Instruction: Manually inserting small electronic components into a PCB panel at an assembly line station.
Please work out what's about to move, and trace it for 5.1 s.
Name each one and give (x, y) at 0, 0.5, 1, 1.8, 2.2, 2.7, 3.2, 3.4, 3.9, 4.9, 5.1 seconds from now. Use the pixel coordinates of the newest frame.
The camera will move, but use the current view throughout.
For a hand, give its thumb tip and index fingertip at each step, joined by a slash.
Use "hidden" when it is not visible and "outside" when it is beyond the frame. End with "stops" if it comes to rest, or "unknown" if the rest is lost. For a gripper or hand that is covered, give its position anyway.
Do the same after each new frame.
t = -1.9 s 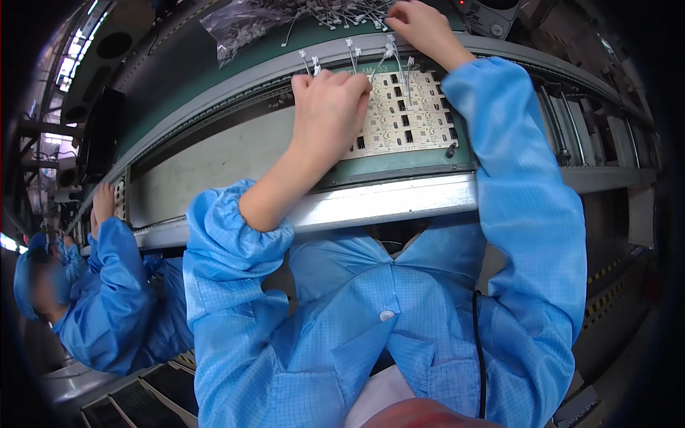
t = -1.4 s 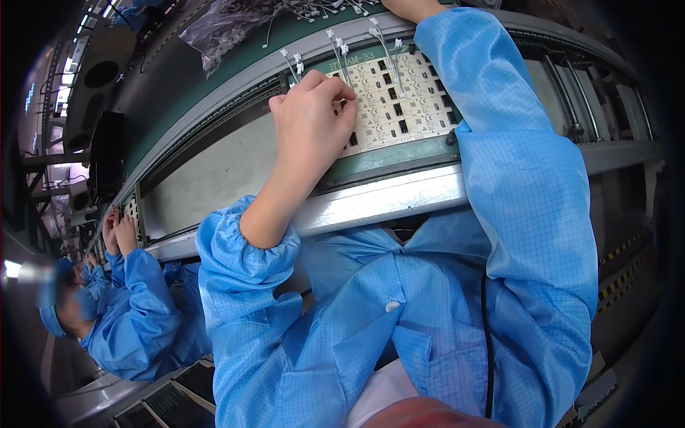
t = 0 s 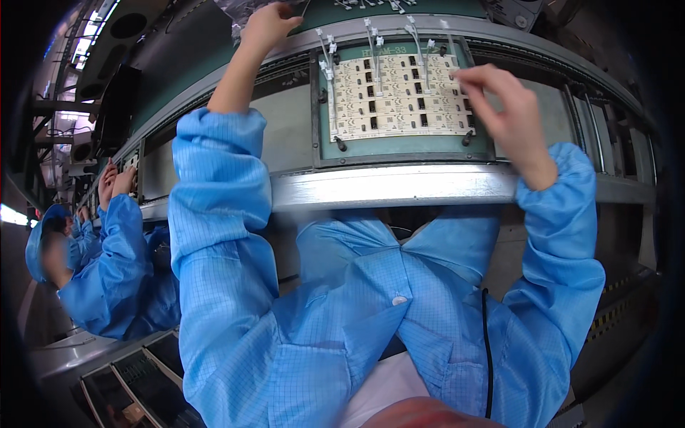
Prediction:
grey wire with white connector: (452, 48) (429, 76) (433, 80) stops
grey wire with white connector: hidden hidden hidden hidden hidden hidden hidden (452, 45) (445, 79) (436, 93) (432, 96)
grey wire with white connector: hidden hidden hidden (383, 57) (377, 80) (389, 82) (391, 84) (384, 90) stops
left hand: (293, 20)/(289, 18) (288, 9)/(288, 12) (301, 7)/(311, 2) (386, 94)/(386, 91) (373, 117)/(375, 114) (378, 113)/(377, 109) (382, 134)/(381, 122) (363, 73)/(362, 65) (346, 1)/(346, 0) (368, 88)/(371, 77) (378, 125)/(381, 121)
right hand: (466, 84)/(459, 74) (441, 108)/(440, 104) (450, 114)/(446, 109) outside outside outside outside (471, 54)/(463, 45) (465, 108)/(460, 98) (462, 124)/(456, 118) (465, 114)/(461, 106)

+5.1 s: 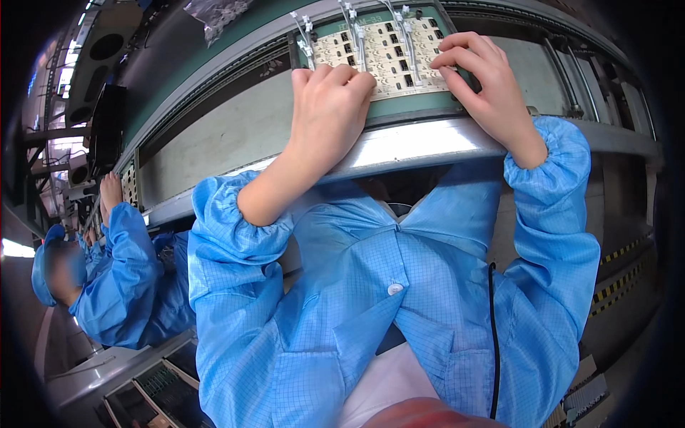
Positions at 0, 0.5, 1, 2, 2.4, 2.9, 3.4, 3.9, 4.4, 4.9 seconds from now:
grey wire pair with white connectors: (395, 16) hidden hidden hidden hidden (379, 26) (389, 18) (388, 17) (388, 18) (384, 21)
left hand: (363, 92)/(366, 88) (360, 94)/(361, 88) (367, 111)/(368, 102) (356, 28)/(357, 22) (356, 28)/(355, 21) (359, 30)/(354, 26) (364, 31)/(365, 17) (368, 26)/(366, 19) (351, 17)/(349, 11) (327, 26)/(322, 21)
right hand: (447, 69)/(442, 63) (459, 66)/(455, 59) (501, 62)/(498, 53) outside (371, 8)/(355, 5) (385, 15)/(378, 13) (398, 15)/(380, 11) (394, 15)/(376, 4) (416, 16)/(390, 11) (404, 9)/(385, 1)

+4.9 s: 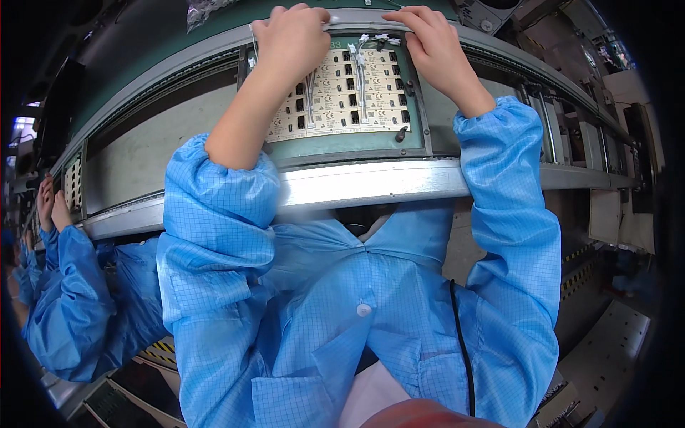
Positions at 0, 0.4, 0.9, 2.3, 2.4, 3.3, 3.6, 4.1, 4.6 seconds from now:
grey wire pair with white connectors: hidden (344, 31) (346, 31) (327, 44) stops
grey wire pair with white connectors: (255, 43) (255, 43) (255, 43) (271, 31) (273, 32) (295, 41) (278, 44) stops
left hand: (322, 34)/(317, 28) (340, 38)/(348, 27) (337, 37)/(341, 25) (274, 29)/(275, 16) (274, 30)/(273, 18) (278, 49)/(288, 38) (264, 46)/(263, 32) (263, 52)/(254, 49) (267, 51)/(263, 46)
right hand: (408, 34)/(391, 22) (379, 37)/(381, 34) (362, 30)/(377, 25) (367, 28)/(354, 22) (367, 28)/(355, 24) (327, 43)/(308, 35) (320, 51)/(306, 43) (317, 51)/(308, 42) (318, 53)/(309, 49)

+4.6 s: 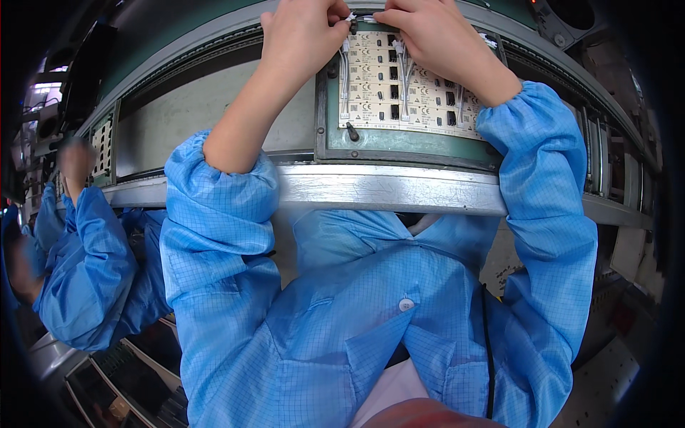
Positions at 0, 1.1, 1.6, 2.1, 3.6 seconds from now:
left hand: (346, 21)/(341, 15) (351, 57)/(346, 40) (338, 68)/(341, 54) (334, 70)/(345, 56) (330, 46)/(342, 33)
right hand: (403, 34)/(392, 28) (410, 20)/(397, 19) (436, 53)/(414, 44) (438, 90)/(418, 81) (483, 28)/(454, 15)

